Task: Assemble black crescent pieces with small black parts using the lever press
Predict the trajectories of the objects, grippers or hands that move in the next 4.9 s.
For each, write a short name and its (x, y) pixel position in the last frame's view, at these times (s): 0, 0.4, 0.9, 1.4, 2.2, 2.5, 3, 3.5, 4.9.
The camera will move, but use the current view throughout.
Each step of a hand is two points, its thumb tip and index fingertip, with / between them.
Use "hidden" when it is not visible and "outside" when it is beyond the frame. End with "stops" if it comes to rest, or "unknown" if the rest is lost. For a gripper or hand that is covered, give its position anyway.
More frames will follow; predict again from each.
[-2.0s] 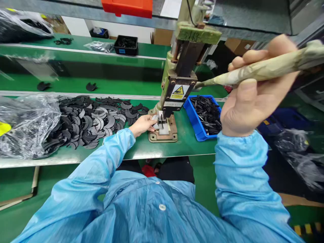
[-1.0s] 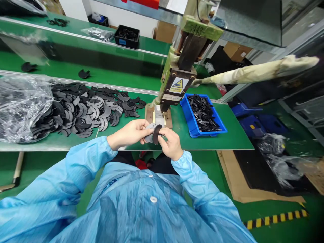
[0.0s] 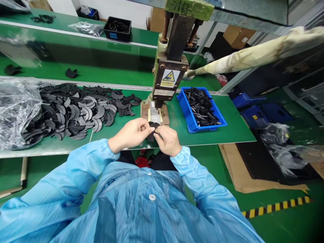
black crescent assembly: (153, 130) (153, 129) (129, 83) (132, 75) stops
small black stick part: hidden hidden hidden hidden hidden (196, 112) (202, 113) (167, 131) (153, 143)
left hand: (155, 130)/(146, 134) (156, 128)/(151, 131) (133, 85)/(129, 85) (138, 92)/(136, 101) (135, 122)/(129, 132) (134, 120)/(131, 129) (129, 120)/(128, 131) (133, 121)/(125, 129) (152, 148)/(150, 145)
right hand: (155, 135)/(153, 134) (157, 135)/(156, 131) (177, 123)/(177, 121) (179, 123)/(175, 122) (200, 113)/(200, 112) (193, 109)/(197, 107) (205, 110)/(205, 111) (173, 128)/(174, 133) (156, 137)/(158, 142)

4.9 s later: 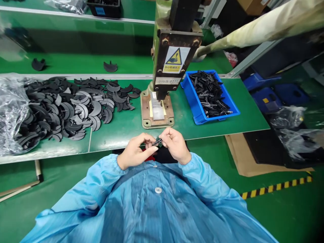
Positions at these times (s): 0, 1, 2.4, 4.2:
tape-wrapped press lever: (258, 30) (319, 9) (209, 97) (208, 98)
small black stick part: (157, 142) (157, 104) hidden hidden
black crescent piece: hidden hidden (132, 90) (152, 105)
left hand: (157, 147)/(154, 143) (156, 106)/(154, 105) (128, 90)/(129, 85) (160, 104)/(154, 104)

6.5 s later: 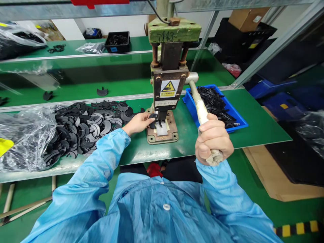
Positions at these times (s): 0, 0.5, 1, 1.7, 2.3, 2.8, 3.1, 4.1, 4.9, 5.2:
tape-wrapped press lever: hidden (201, 113) (209, 112) (266, 57) stops
black crescent piece: (160, 122) (160, 122) (160, 122) (160, 148) (159, 151) (155, 154) (154, 154) (130, 93) stops
black crescent piece: (153, 120) (153, 119) (153, 121) (151, 145) (152, 148) hidden hidden hidden hidden hidden
left hand: (157, 120)/(151, 121) (157, 120)/(151, 122) (157, 120)/(152, 123) (159, 144)/(149, 148) (161, 145)/(152, 148) (158, 144)/(150, 150) (158, 145)/(154, 144) (139, 110)/(132, 118) (143, 133)/(132, 138) (143, 133)/(133, 138)

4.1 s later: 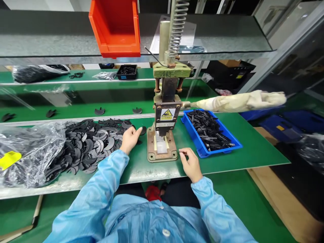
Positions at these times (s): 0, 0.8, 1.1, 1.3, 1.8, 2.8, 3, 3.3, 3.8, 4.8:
tape-wrapped press lever: (235, 103) (235, 103) (235, 103) (235, 103) (235, 103) (235, 103) (234, 104) (213, 130) (194, 138) (195, 137)
small black stick part: hidden hidden (209, 140) (208, 140) (191, 159) (153, 143) (157, 140) (159, 139) hidden hidden
left hand: (141, 129)/(134, 135) (143, 150)/(133, 155) (144, 151)/(133, 156) (141, 149)/(133, 157) (134, 147)/(137, 153) (150, 146)/(151, 144) (153, 141)/(155, 140) (154, 142)/(158, 140) (148, 137)/(151, 134) (140, 140)/(140, 137)
right hand: (182, 154)/(180, 152) (213, 145)/(213, 142) (205, 143)/(205, 139) (209, 140)/(209, 139) (196, 163)/(198, 155) (206, 145)/(218, 119) (237, 119)/(232, 85) (211, 134)/(212, 137) (193, 164)/(193, 165) (192, 162)/(194, 163)

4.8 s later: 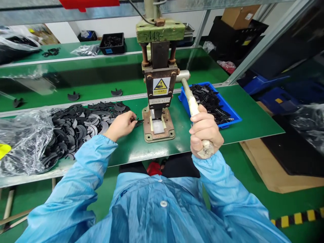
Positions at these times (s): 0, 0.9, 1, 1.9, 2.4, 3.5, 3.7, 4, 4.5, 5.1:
tape-wrapped press lever: (194, 109) (195, 109) (195, 109) (195, 110) (194, 109) (193, 109) (193, 108) (193, 108) (193, 109) (198, 103)
black crescent piece: (138, 122) (152, 120) (152, 120) (156, 120) stops
black crescent piece: hidden hidden hidden hidden (137, 122) (147, 121) (148, 118) stops
left hand: (135, 122)/(135, 119) (158, 119)/(150, 119) (158, 120)/(151, 120) (128, 117)/(128, 114) (134, 125)/(139, 122) (151, 120)/(146, 117) (151, 118)/(145, 117) (152, 118)/(148, 118) stops
right hand: (190, 137)/(192, 138) (190, 138)/(193, 139) (192, 138)/(193, 139) (191, 138)/(192, 138) (191, 137)/(193, 138) (191, 137)/(193, 138) (191, 138)/(193, 138) (191, 138)/(193, 138) (192, 138)/(194, 138) (204, 123)/(207, 115)

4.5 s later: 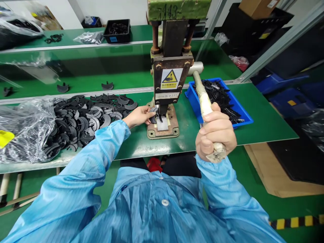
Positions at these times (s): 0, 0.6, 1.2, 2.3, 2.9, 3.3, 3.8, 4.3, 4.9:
tape-wrapped press lever: (206, 107) (216, 101) (301, 27) stops
black crescent piece: (160, 117) (160, 117) (156, 131) (157, 143) (160, 138) (139, 103) (131, 78) stops
black crescent piece: (153, 113) (153, 115) (147, 131) hidden hidden hidden hidden hidden hidden
left hand: (158, 114)/(150, 115) (157, 114)/(150, 116) (153, 129)/(146, 132) (158, 136)/(150, 142) (163, 136)/(159, 136) (143, 100)/(139, 102) (138, 95)/(135, 102) (144, 132)/(133, 137) (143, 131)/(134, 136)
right hand: (202, 140)/(203, 140) (223, 125)/(225, 116) (160, 138)/(163, 129) (163, 144)/(161, 142) (166, 142)/(164, 139) (189, 130)/(189, 125) (190, 130)/(186, 129) (220, 119)/(218, 117) (229, 113)/(230, 111)

